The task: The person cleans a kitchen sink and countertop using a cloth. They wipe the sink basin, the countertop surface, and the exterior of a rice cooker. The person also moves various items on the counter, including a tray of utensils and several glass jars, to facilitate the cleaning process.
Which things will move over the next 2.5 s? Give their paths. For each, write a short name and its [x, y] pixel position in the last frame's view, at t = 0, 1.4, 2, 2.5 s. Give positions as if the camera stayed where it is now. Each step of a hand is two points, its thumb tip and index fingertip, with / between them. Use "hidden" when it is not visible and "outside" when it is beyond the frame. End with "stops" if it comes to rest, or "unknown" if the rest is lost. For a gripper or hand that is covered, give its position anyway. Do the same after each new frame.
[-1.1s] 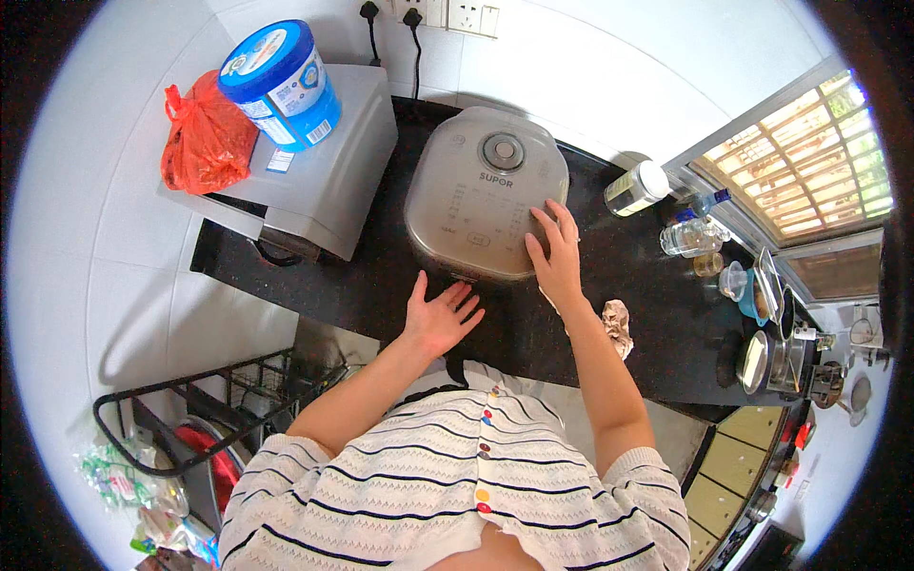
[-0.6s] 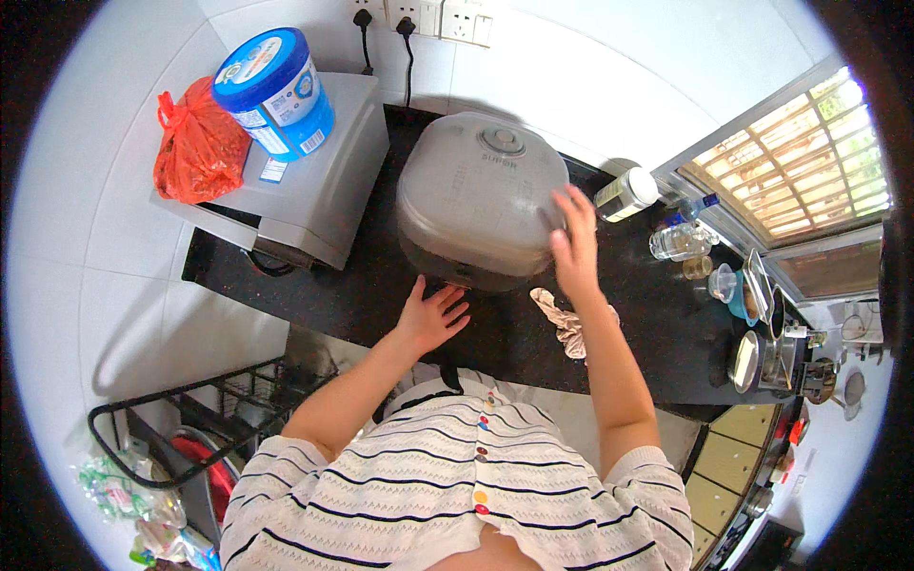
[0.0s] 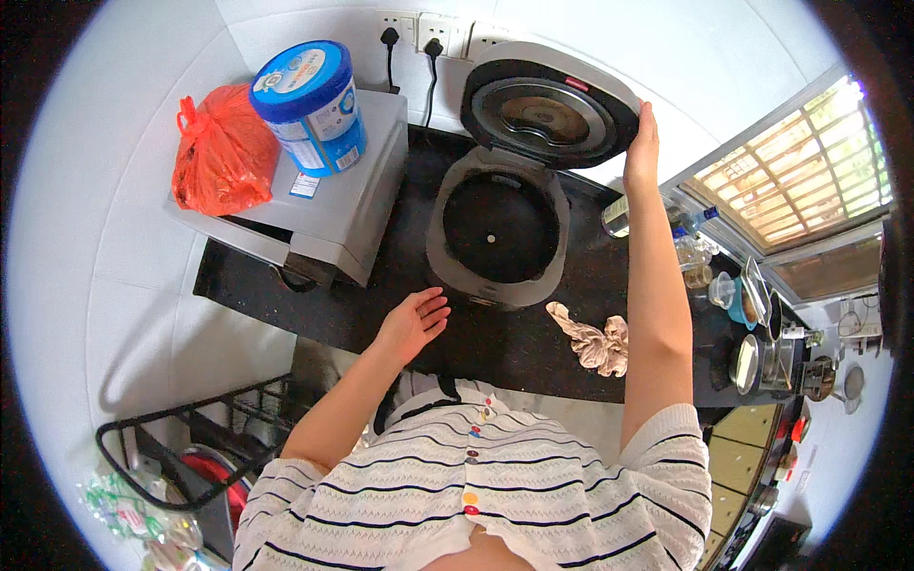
beige cleaning cloth: [596, 344] [531, 310] [234, 95] [248, 83]
left hand: [422, 292]/[437, 290] [352, 237]/[308, 201] [331, 125]/[286, 68] [347, 123]/[285, 74]
right hand: [650, 107]/[632, 98] [540, 320]/[542, 297] [284, 95]/[274, 74] [285, 88]/[293, 69]

